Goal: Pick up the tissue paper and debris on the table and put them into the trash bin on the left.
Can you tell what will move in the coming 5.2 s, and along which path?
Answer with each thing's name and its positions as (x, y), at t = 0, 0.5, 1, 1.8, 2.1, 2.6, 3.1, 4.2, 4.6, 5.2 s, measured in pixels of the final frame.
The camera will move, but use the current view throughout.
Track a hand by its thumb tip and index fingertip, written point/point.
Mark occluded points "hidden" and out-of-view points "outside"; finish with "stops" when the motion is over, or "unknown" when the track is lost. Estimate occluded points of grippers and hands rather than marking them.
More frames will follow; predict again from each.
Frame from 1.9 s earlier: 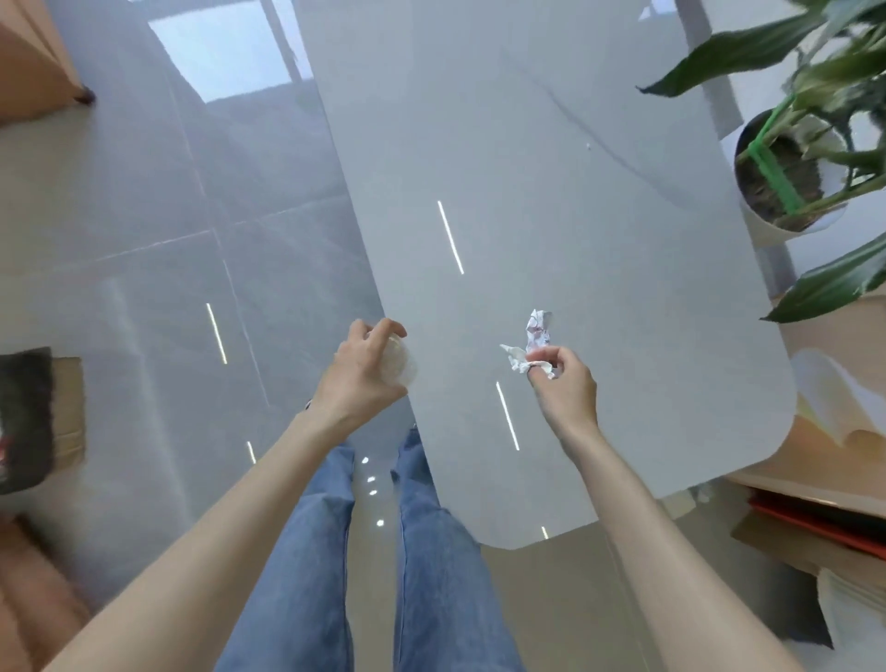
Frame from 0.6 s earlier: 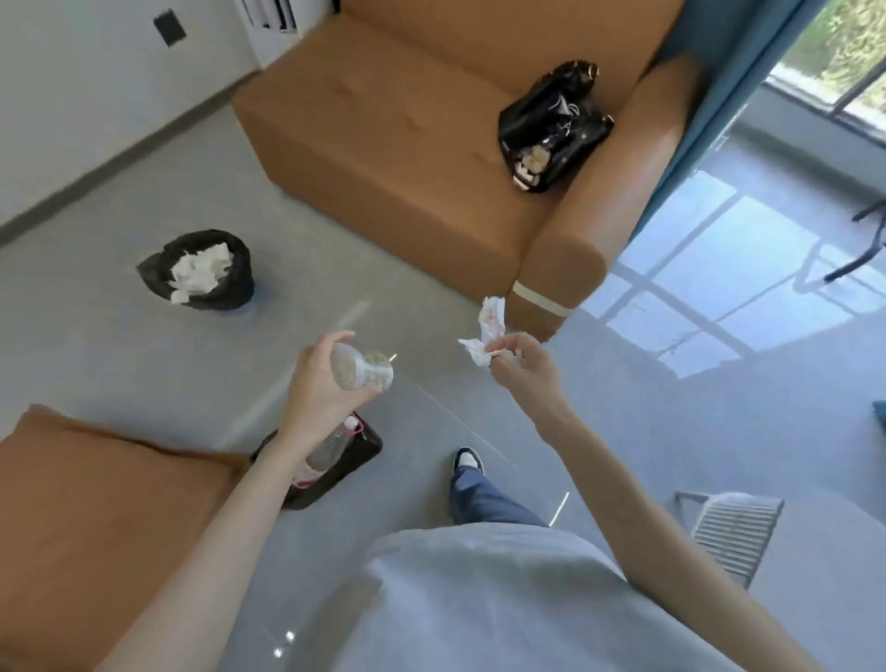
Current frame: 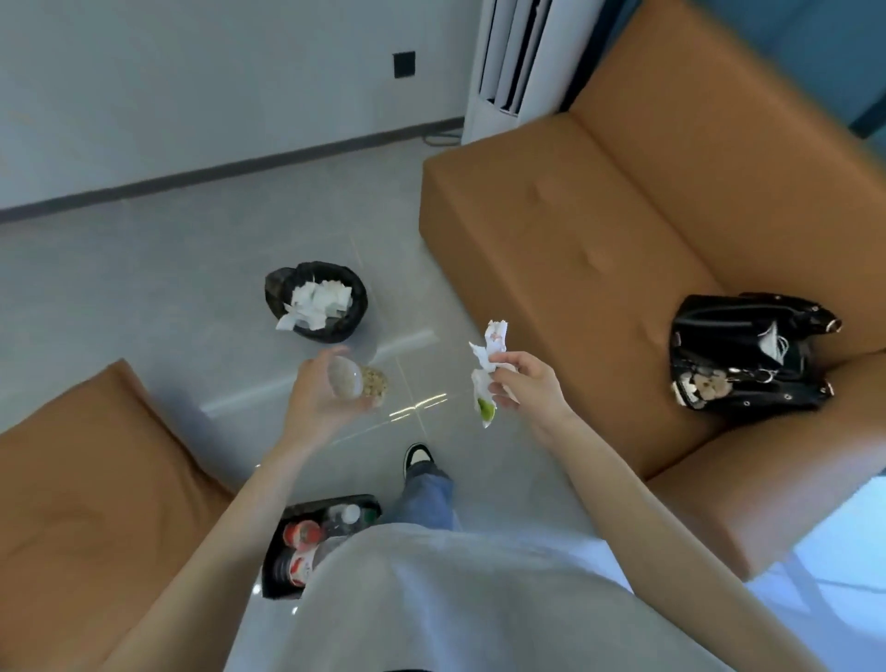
crumpled white paper with pink print and green scrap: (489, 363) (350, 209) (286, 183) (287, 235) (300, 280) (307, 308) (294, 279) hidden hidden hidden
small clear plastic jar of grains: (357, 381) (251, 243) (187, 173) (225, 211) (243, 261) (252, 286) (242, 267) (262, 437) (254, 551) (275, 546)
left hand: (383, 398)/(352, 347) (271, 253)/(240, 221) (200, 181)/(181, 150) (228, 221)/(236, 195) (246, 270)/(253, 247) (256, 293)/(262, 275) (243, 276)/(258, 254) (275, 430)/(301, 431) (277, 514)/(287, 519) (306, 492)/(310, 495)
right hand: (497, 375)/(488, 363) (356, 213)/(350, 207) (284, 184)/(281, 178) (283, 242)/(285, 232) (295, 289)/(294, 283) (300, 312)/(305, 311) (299, 288)/(299, 275) (244, 427)/(273, 446) (255, 528)/(251, 557) (294, 532)/(268, 550)

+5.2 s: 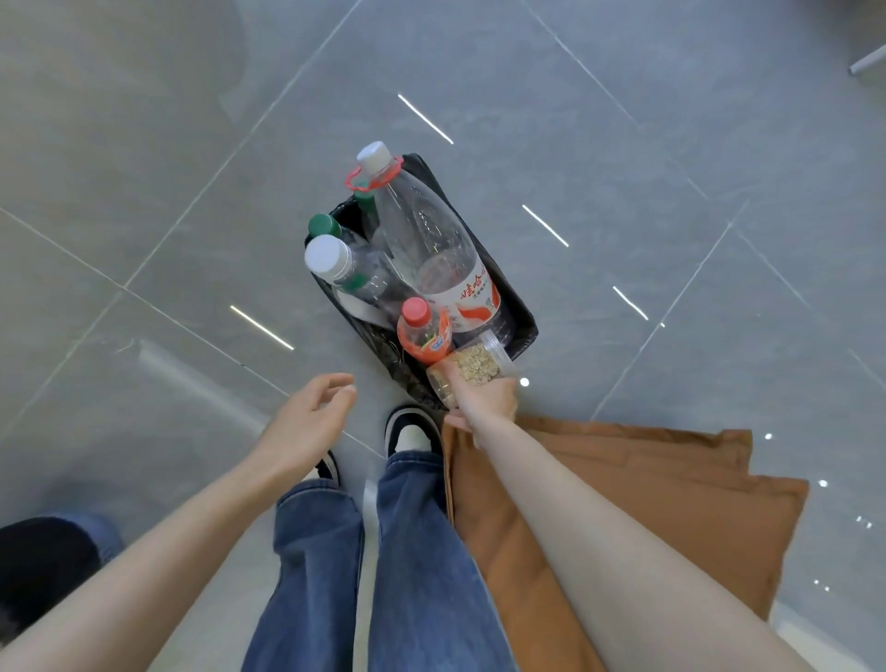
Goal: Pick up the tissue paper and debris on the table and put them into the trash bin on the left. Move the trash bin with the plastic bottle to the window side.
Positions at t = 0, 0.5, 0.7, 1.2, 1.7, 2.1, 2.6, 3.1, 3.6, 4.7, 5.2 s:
small clear plastic jar of grains: (473, 369) (467, 370) (467, 370) (467, 370) (460, 371) (454, 384) (473, 362) hidden hidden hidden hidden
rectangular black-lined bin of plastic bottles: (419, 287) (419, 287) (419, 287) (420, 295) (412, 295) (406, 308) (385, 241) outside hidden hidden hidden
left hand: (352, 383)/(359, 371) (321, 365)/(337, 340) (302, 274)/(318, 251) (314, 192)/(321, 168) (342, 222)/(358, 207) (313, 226)/(311, 235) (191, 4)/(221, 14) unknown
right hand: (437, 355)/(484, 376) (517, 382)/(519, 395) (539, 376)/(543, 378) (513, 330)/(538, 310) (515, 328)/(533, 309) (529, 356)/(521, 329) (617, 325)/(588, 277) unknown

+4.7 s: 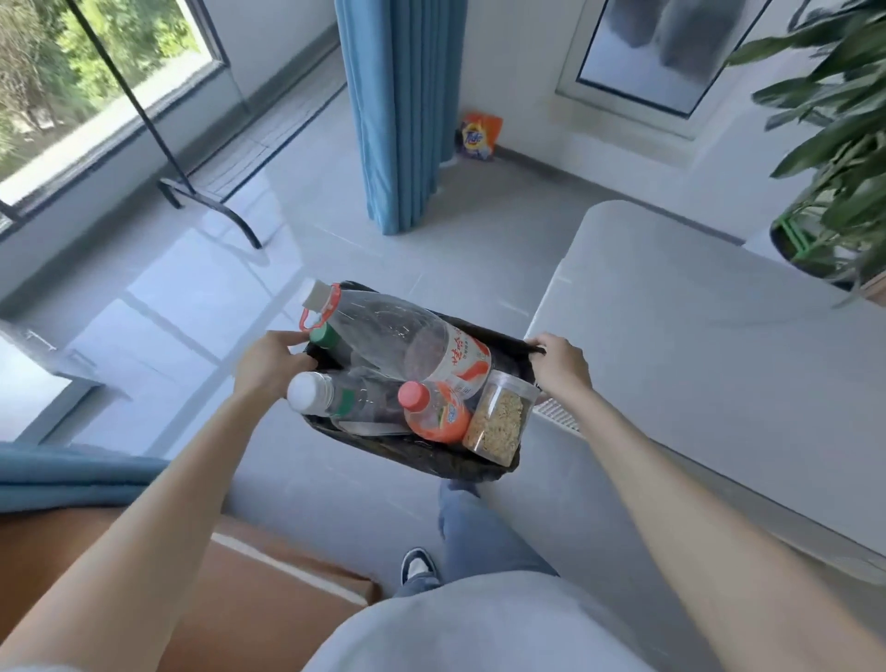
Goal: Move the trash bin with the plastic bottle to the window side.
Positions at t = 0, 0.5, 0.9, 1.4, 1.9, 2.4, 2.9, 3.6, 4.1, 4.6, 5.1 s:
small clear plastic jar of grains: (501, 418) (499, 225) (512, 149) (547, 110) (592, 88) (590, 122) (601, 185) (636, 199) (645, 193) stops
rectangular black-lined bin of plastic bottles: (417, 384) (439, 199) (468, 116) (520, 72) (563, 60) (566, 99) (576, 165) (605, 182) stops
left hand: (313, 361)/(322, 331) (364, 168)/(370, 156) (412, 87)/(418, 85) (480, 38)/(484, 43) (527, 36)/(526, 40) (537, 76)/(534, 79) (551, 145)/(547, 146) (583, 170)/(582, 169) (584, 153)/(582, 155) (623, 48)/(626, 53) (669, 5)/(679, 8)
right hand: (542, 355)/(519, 346) (538, 195)/(522, 193) (554, 122)/(545, 123) (591, 89)/(585, 92) (626, 66)/(620, 73) (617, 106)/(611, 108) (623, 166)/(616, 168) (642, 174)/(645, 176) (639, 157)/(637, 160) (654, 72)/(653, 74) (671, 46)/(674, 55)

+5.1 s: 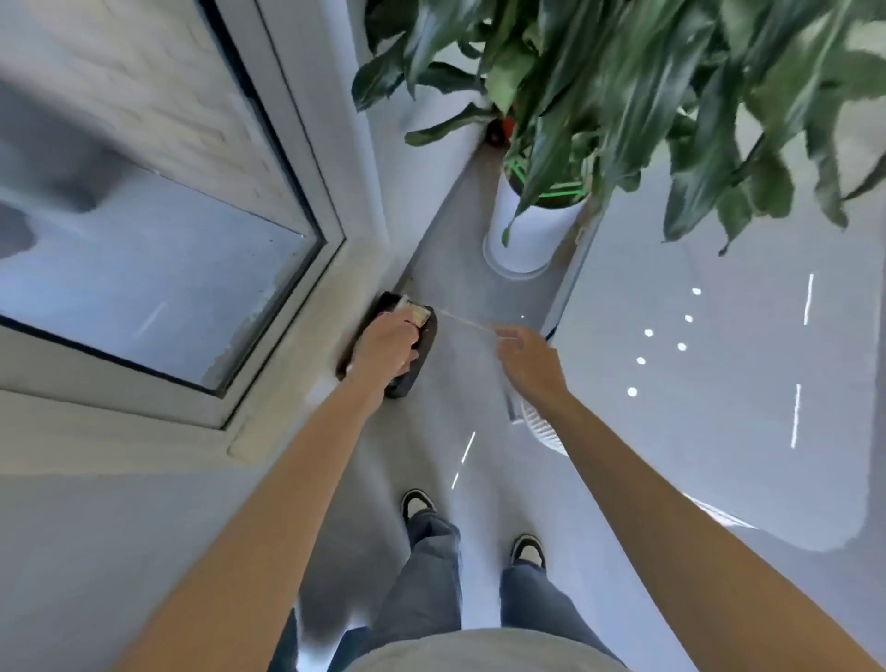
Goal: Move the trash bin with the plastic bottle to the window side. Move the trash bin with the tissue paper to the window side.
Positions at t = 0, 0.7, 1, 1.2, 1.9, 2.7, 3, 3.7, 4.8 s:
left hand: (413, 330)/(423, 314) outside outside outside outside outside outside outside outside
right hand: (506, 342)/(496, 331) outside outside outside outside outside outside outside outside

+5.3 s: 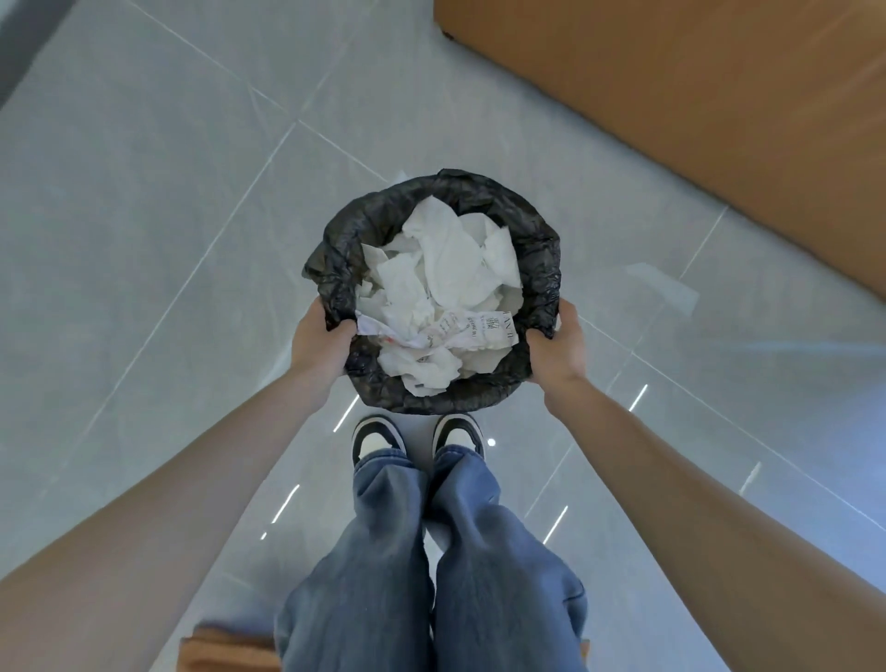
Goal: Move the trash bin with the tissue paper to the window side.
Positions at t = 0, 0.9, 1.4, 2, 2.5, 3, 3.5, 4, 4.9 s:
crumpled white paper with pink print and green scrap: (460, 331) hidden hidden hidden hidden hidden outside outside outside
round black-lined bin of tissue paper: (439, 292) hidden hidden hidden hidden outside outside outside outside

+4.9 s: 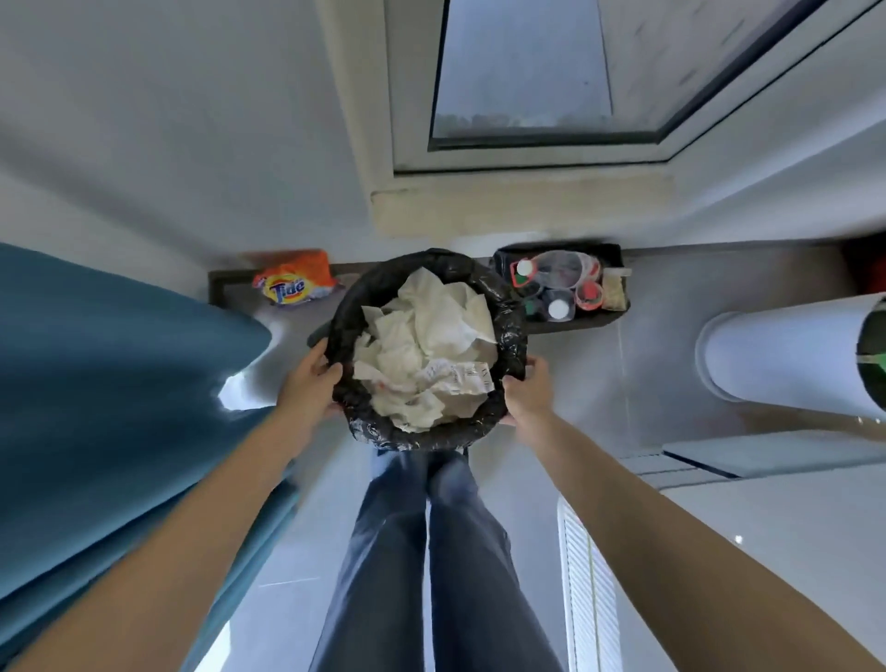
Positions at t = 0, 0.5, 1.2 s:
crumpled white paper with pink print and green scrap: (454, 377) (447, 340) (447, 314)
round black-lined bin of tissue paper: (428, 351) (430, 320) (435, 296)
left hand: (340, 367)/(334, 335) (366, 339)/(364, 320) (382, 315)/(376, 298)
right hand: (506, 382)/(511, 365) (485, 345)/(490, 330) (481, 316)/(489, 304)

